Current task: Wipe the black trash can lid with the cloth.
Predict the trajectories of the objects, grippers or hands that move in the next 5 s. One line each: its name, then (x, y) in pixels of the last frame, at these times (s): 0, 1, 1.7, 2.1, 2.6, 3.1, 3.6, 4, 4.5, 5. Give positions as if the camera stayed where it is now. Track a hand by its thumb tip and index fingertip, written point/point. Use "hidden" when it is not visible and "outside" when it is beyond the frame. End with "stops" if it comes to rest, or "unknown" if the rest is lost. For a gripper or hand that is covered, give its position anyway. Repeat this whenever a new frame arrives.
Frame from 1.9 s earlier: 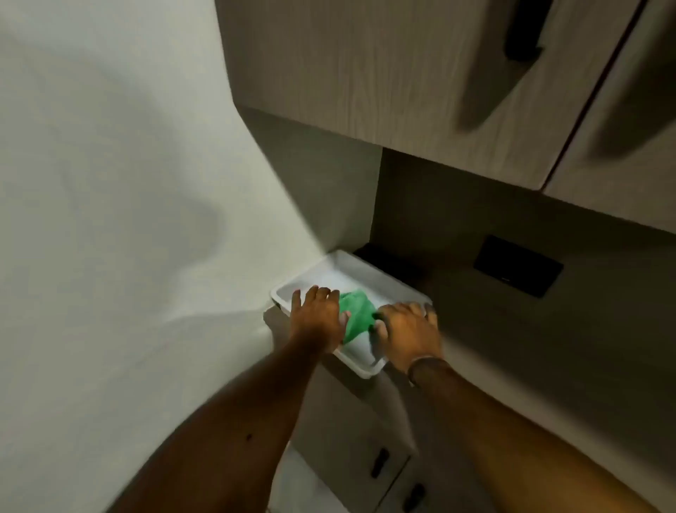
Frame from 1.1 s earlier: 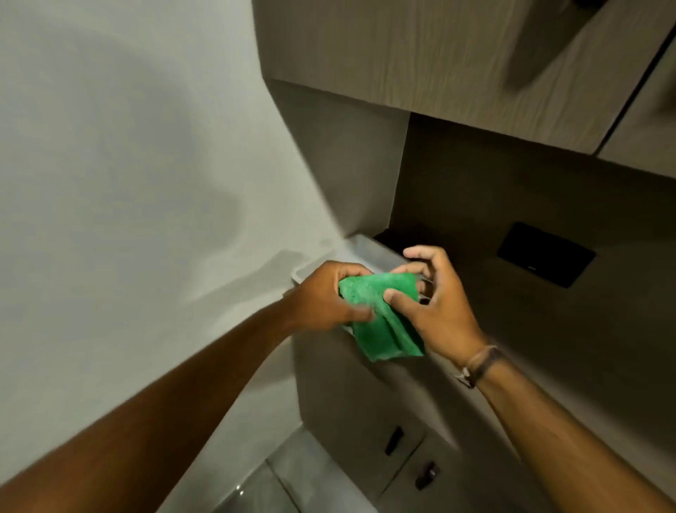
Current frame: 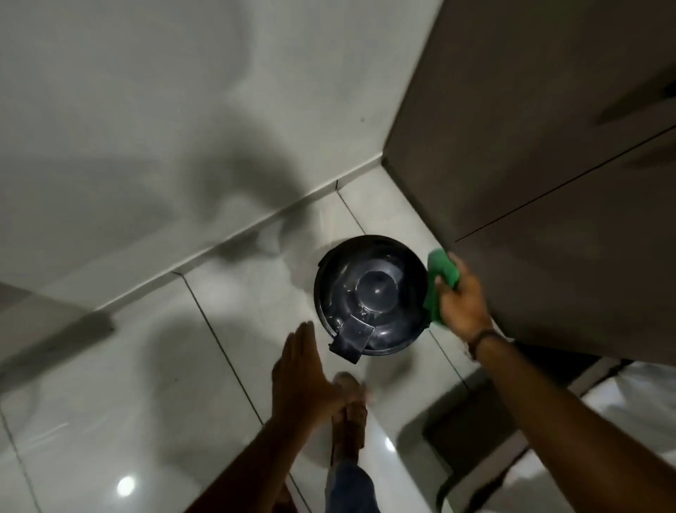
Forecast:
green cloth: (439, 281) (343, 272) (357, 333) (378, 352) (406, 295) (397, 333) (402, 294) (376, 276) (416, 270) (437, 330)
left hand: (375, 385)/(302, 316) (365, 360)/(307, 288) (363, 337)/(321, 288) (369, 362)/(333, 283) (368, 367)/(338, 281) (372, 361)/(337, 282) (372, 363)/(337, 283) (374, 362)/(334, 282) stops
right hand: (438, 283)/(442, 258) (316, 290)/(319, 266) (346, 353)/(337, 330) (370, 372)/(362, 343) (395, 299)/(400, 281) (387, 342)/(390, 316) (389, 299)/(397, 279) (369, 282)/(374, 270) (406, 261)/(415, 263) (433, 318)/(445, 321)

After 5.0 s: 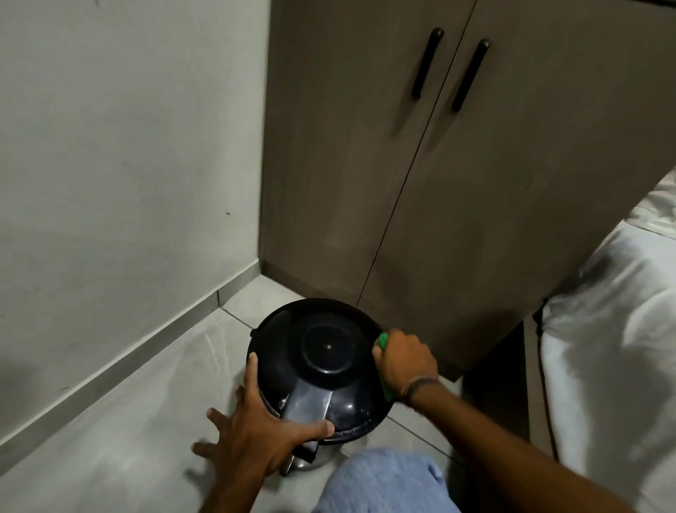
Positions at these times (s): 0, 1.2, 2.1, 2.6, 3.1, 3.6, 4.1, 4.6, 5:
green cloth: (386, 360) (306, 331) (312, 405) (391, 315) (289, 335) (374, 330) (423, 388) (321, 355) (334, 341)
left hand: (335, 424)/(239, 352) (330, 424)/(243, 346) (322, 430)/(243, 348) (325, 435)/(248, 348) (327, 425)/(244, 347) (330, 427)/(253, 346) (336, 427)/(256, 344) stops
right hand: (374, 345)/(387, 346) (283, 349)/(282, 324) (276, 400)/(283, 396) (385, 308)/(386, 298) (256, 352)/(260, 338) (366, 329)/(373, 329) (419, 349)/(411, 366) (289, 373)/(293, 338) (304, 355)/(305, 327)

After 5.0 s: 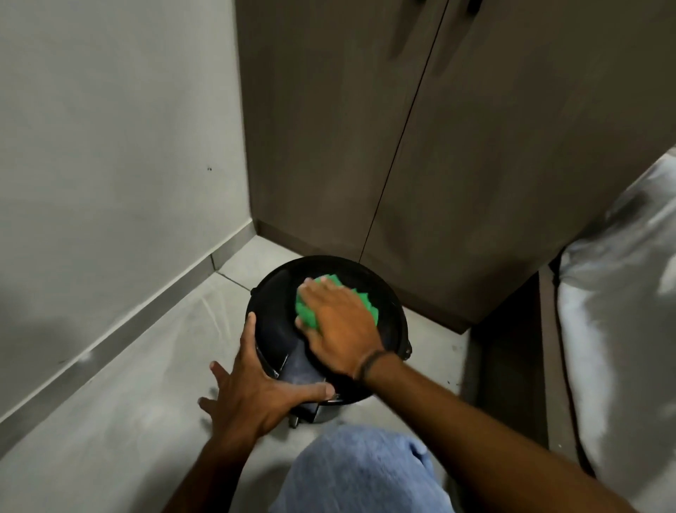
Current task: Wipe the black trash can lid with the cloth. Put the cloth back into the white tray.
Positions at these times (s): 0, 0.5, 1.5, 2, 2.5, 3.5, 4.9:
green cloth: (333, 304) (330, 273) (385, 401) (338, 420) (446, 385) (374, 278) hidden
right hand: (301, 320)/(301, 290) (311, 270)/(315, 268) (379, 406)/(386, 379) (325, 439)/(330, 401) (444, 345)/(430, 347) (364, 276)/(360, 264) unknown

